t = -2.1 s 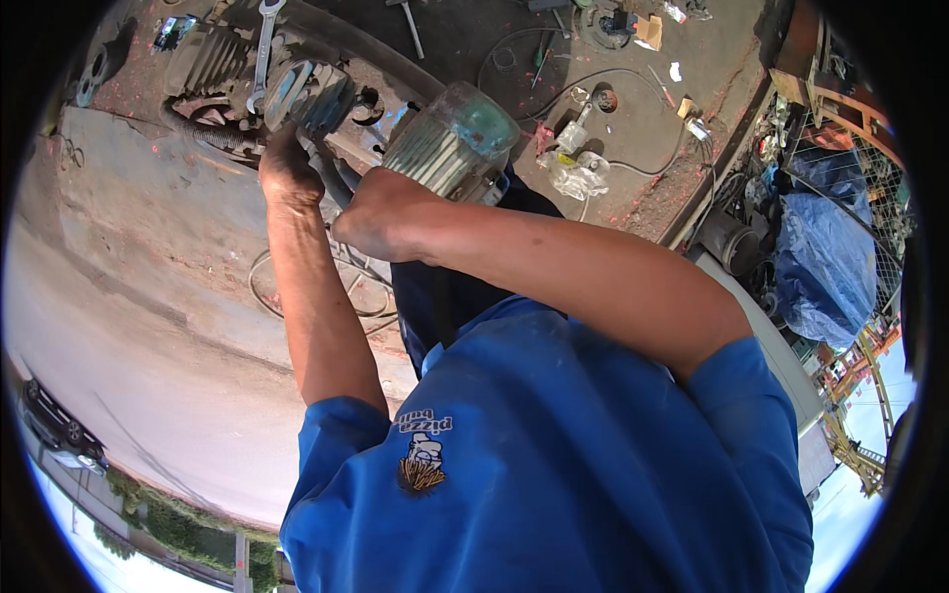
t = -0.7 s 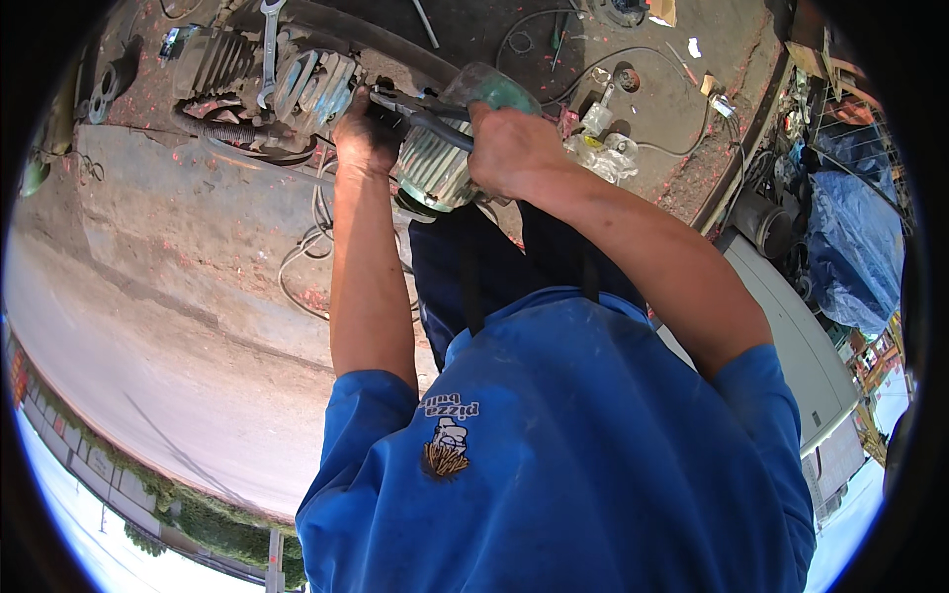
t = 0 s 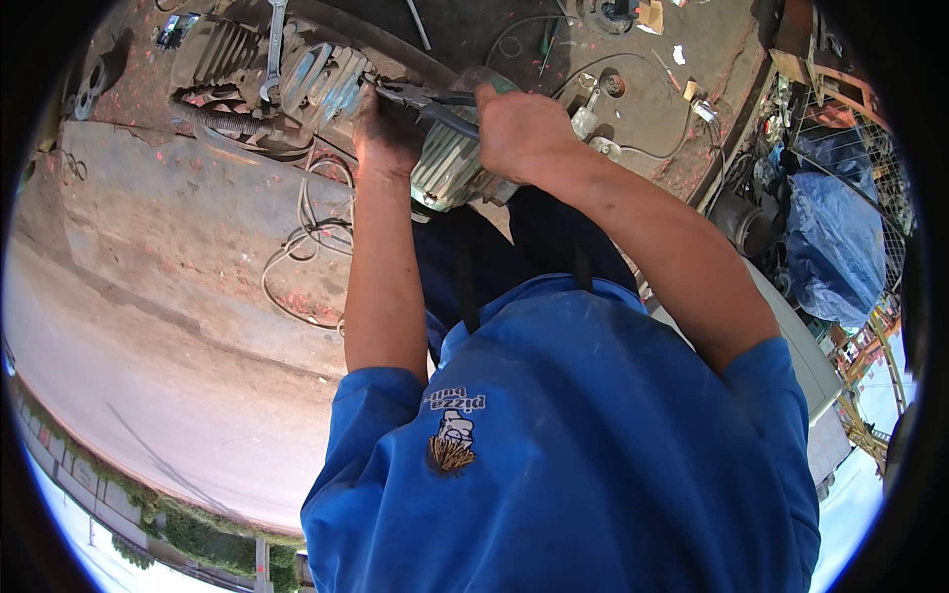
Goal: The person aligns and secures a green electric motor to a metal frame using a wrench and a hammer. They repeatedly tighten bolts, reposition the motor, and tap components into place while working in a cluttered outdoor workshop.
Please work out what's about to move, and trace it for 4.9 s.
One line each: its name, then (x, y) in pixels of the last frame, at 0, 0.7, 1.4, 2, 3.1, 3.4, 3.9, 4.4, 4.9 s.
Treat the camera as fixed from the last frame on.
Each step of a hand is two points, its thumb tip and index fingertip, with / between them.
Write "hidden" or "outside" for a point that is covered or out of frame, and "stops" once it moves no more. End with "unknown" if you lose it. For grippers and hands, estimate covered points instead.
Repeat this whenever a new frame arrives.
black-handled pliers: (430, 105) (425, 157) (441, 124) (400, 107) (415, 104) (401, 134) (362, 160) (380, 122) (415, 180)
left hand: (369, 87)/(400, 72) (408, 103)/(422, 132) (370, 91)/(398, 83) (331, 85)/(360, 65) (380, 77)/(416, 70) (390, 80)/(406, 91) (376, 95)/(380, 114) (342, 57)/(364, 62) (359, 143)/(376, 134)
right hand: (501, 134)/(496, 109) (432, 204)/(439, 203) (500, 181)/(503, 157) (471, 141)/(469, 115) (470, 145)/(477, 120) (417, 188)/(430, 178) (346, 204)/(361, 208) (386, 191)/(404, 199) (461, 218)/(464, 199)

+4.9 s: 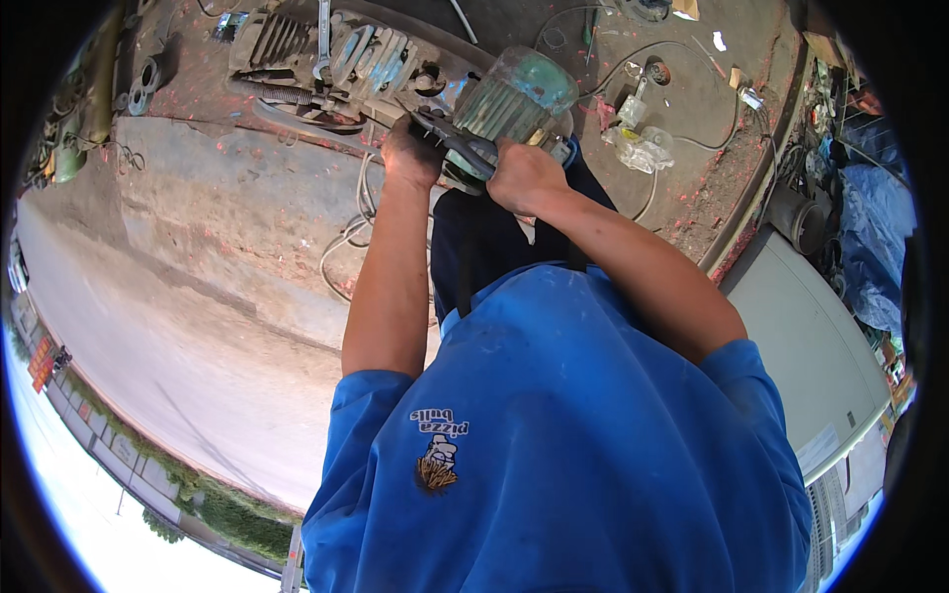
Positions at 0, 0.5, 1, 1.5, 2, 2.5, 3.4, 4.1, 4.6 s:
black-handled pliers: (458, 142) (447, 123) (441, 115) (438, 142) (458, 132) (469, 90) (459, 101) (458, 121) (450, 126)
thin dark metal rod: (406, 110) (397, 96) (391, 90) hidden hidden hidden (414, 92) hidden hidden
left hand: (408, 115)/(423, 106) (396, 100)/(414, 82) (400, 91)/(420, 75) (429, 90)/(438, 107) (400, 89)/(416, 89) (404, 84)/(417, 81) (422, 81)/(447, 74) (423, 88)/(431, 92) (417, 97)/(433, 97)
right hand: (503, 177)/(507, 161) (501, 155)/(502, 142) (492, 145)/(497, 126) (431, 179)/(439, 181) (502, 166)/(499, 144) (518, 112)/(519, 97) (485, 102)/(482, 87) (491, 143)/(497, 131) (487, 153)/(495, 145)

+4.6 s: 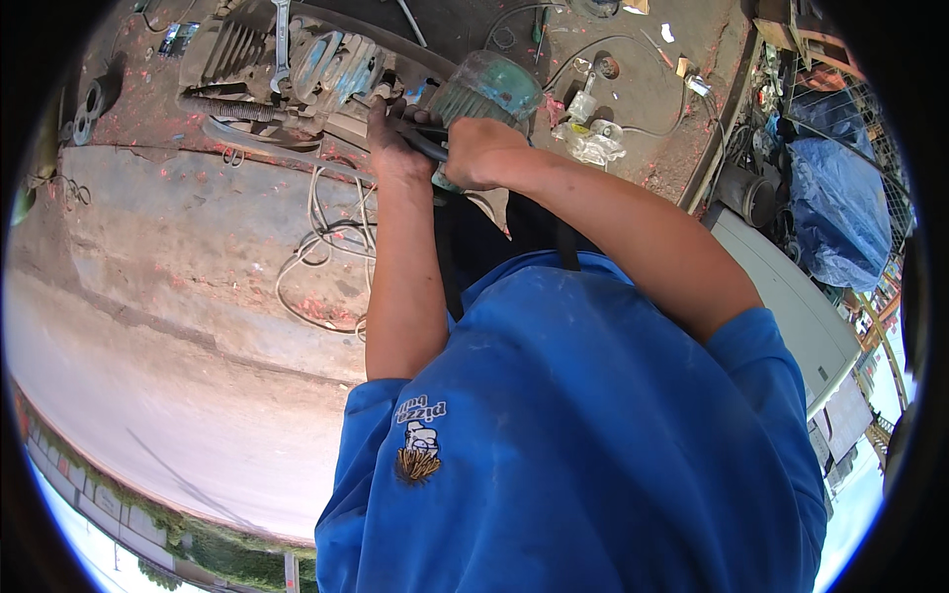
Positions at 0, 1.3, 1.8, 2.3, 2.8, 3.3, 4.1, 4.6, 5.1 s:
black-handled pliers: (421, 138) (388, 97) (386, 103) (416, 105) (396, 156) (370, 147) (425, 101) (419, 80) (419, 83)
left hand: (382, 108)/(400, 107) (323, 84)/(332, 66) (320, 92)/(336, 73) (374, 84)/(388, 84) (369, 112)/(380, 119) (319, 105)/(341, 97) (356, 69)/(373, 63) (347, 59)/(366, 54) (360, 57)/(396, 58)
right hand: (465, 167)/(470, 157) (446, 83)/(424, 69) (444, 94)/(432, 79) (459, 116)/(457, 98) (417, 178)/(413, 163) (398, 198)/(412, 200) (478, 127)/(475, 101) (478, 96)/(471, 77) (475, 104)/(471, 103)

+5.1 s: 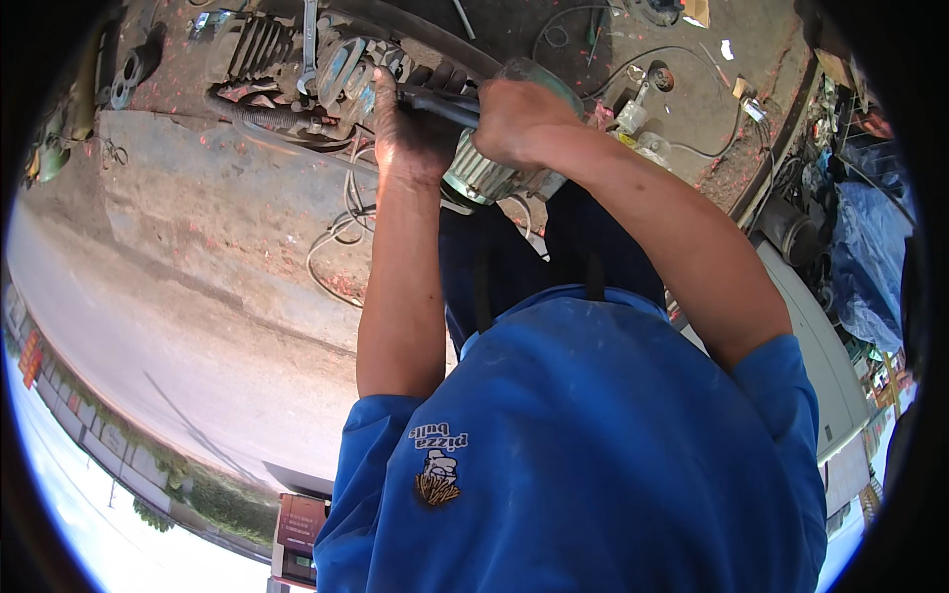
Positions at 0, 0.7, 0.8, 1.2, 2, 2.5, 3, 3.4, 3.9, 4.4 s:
black-handled pliers: (442, 104) (431, 150) (434, 134) (434, 112) (467, 115) (467, 89) (478, 106) (488, 131) (474, 117) (475, 124)
left hand: (381, 71)/(419, 73) (414, 91)/(421, 95) (403, 77)/(416, 83) (379, 68)/(394, 67) (410, 82)/(423, 84) (406, 69)/(418, 69) (421, 79)/(459, 74) (452, 90)/(461, 99) (424, 79)/(442, 87) (419, 74)/(423, 72)
right hand: (498, 133)/(496, 128) (450, 180)/(452, 177) (458, 170)/(464, 165) (496, 137)/(493, 112) (513, 136)/(514, 118) (519, 99)/(511, 73) (531, 107)/(531, 96) (528, 154)/(529, 145) (524, 141)/(526, 142) (528, 155)/(525, 139)

